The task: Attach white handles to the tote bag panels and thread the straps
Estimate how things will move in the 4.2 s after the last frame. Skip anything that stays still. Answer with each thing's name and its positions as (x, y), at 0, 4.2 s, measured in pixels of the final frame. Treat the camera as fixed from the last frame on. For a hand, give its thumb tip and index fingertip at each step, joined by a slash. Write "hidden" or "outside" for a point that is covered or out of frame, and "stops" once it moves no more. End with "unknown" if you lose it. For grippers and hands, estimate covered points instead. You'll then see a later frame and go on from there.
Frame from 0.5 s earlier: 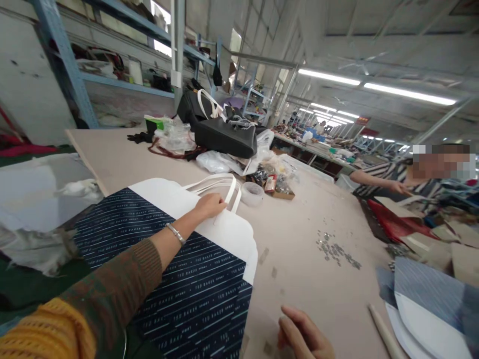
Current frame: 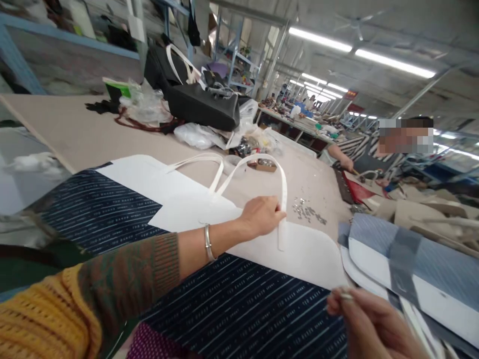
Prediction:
navy and white tote panel with handle: (232, 284) (255, 288)
left hand: (282, 213)/(276, 215) (270, 291)/(268, 293)
right hand: (324, 297)/(326, 290) (390, 328)/(391, 329)

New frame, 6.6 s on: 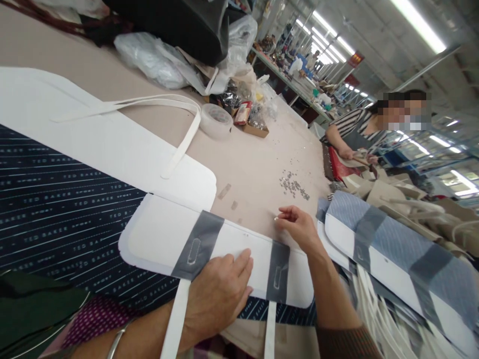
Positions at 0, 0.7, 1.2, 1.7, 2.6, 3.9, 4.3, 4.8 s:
cream-handled hand tool: (315, 248) (315, 248) (315, 248) (304, 246) (282, 242) (277, 237) (268, 233) (243, 212)
small metal washer: (276, 218) (248, 231) (247, 234) stops
left hand: (249, 287)/(254, 262) (251, 287)/(253, 264) outside (205, 277)/(222, 278) (232, 248)/(247, 241) (232, 249)/(246, 243) (233, 250)/(243, 242) (231, 249)/(240, 245)
right hand: (277, 221)/(277, 212) (249, 234)/(248, 228) (250, 235)/(246, 236) (300, 228)/(300, 220) (310, 227)/(309, 233) (310, 216)/(301, 223) (274, 211)/(263, 219) (227, 192)/(223, 205)

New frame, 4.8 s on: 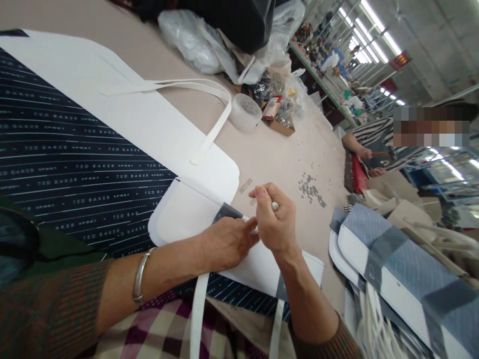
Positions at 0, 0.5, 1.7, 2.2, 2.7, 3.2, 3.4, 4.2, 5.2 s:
navy and white tote panel with handle: (236, 249) (237, 250) (367, 312) outside (407, 257) stops
cream-handled hand tool: (269, 209) (289, 225) hidden hidden hidden hidden (339, 286) stops
round metal snap fastener: hidden hidden hidden hidden (255, 260) (235, 244) (229, 238) (206, 203) hidden
right hand: (260, 187)/(251, 199) (300, 197)/(285, 206) outside outside (346, 269)/(344, 259) (320, 248)/(321, 240) (293, 233)/(296, 218) unknown

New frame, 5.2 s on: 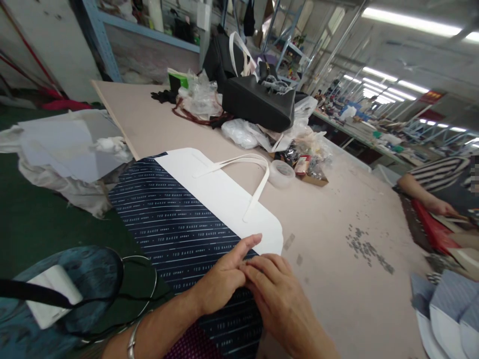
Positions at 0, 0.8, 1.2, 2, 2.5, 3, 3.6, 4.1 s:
navy and white tote panel with handle: (195, 224) (195, 224) (200, 238) outside outside outside outside (277, 354)
round metal snap fastener: hidden hidden hidden hidden (296, 349) (286, 351) (284, 347) (284, 339)
left hand: (248, 283)/(262, 240) (218, 252)/(225, 244) (214, 259)/(225, 254) (280, 285)/(279, 263) (277, 275)/(278, 270) (291, 315)/(284, 310) (294, 316)/(287, 318) (298, 316)/(290, 320)
right hand: (251, 280)/(237, 268) (285, 255)/(286, 264) (283, 260)/(277, 265) outside/(332, 346) (299, 354)/(293, 352) (292, 355)/(284, 352) (291, 349)/(292, 356) (293, 344)/(290, 355)

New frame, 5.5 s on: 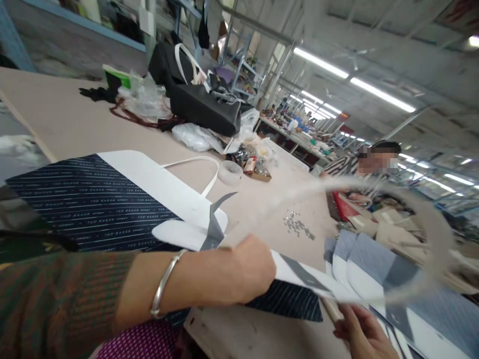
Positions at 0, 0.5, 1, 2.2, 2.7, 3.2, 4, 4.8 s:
navy and white tote panel with handle: (251, 274) (221, 284) (227, 296) (232, 289) (235, 285) (237, 287) (229, 298) (233, 305)
cream-handled hand tool: (332, 310) (332, 310) (332, 310) (332, 310) (339, 304) (347, 297) (276, 262) (268, 255)
left hand: (255, 282)/(263, 286) (239, 323)/(249, 282) (240, 324)/(248, 286) (251, 323)/(250, 282) unknown
right hand: (343, 301)/(344, 305) (307, 245)/(301, 243) (292, 229)/(289, 232) (251, 262)/(250, 262) (321, 301)/(323, 292) (374, 294)/(371, 286) (298, 246)/(293, 253) (287, 241)/(282, 247)

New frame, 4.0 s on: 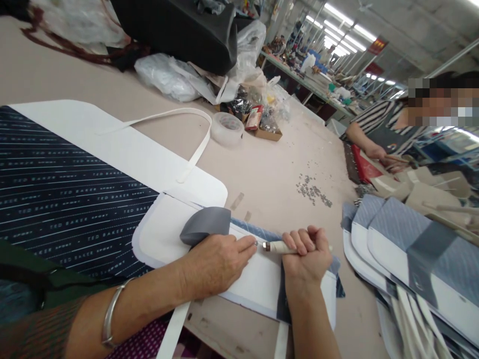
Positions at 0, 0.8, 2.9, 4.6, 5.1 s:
navy and white tote panel with handle: (236, 264) (238, 269) (236, 265) outside outside
cream-handled hand tool: (293, 247) (285, 241) (252, 229) hidden hidden
left hand: (244, 260)/(257, 252) (244, 261)/(255, 254) (242, 257)/(245, 255) unknown
right hand: (323, 224)/(314, 233) (309, 219)/(301, 226) (247, 207)/(243, 218) outside (450, 309)/(407, 284)

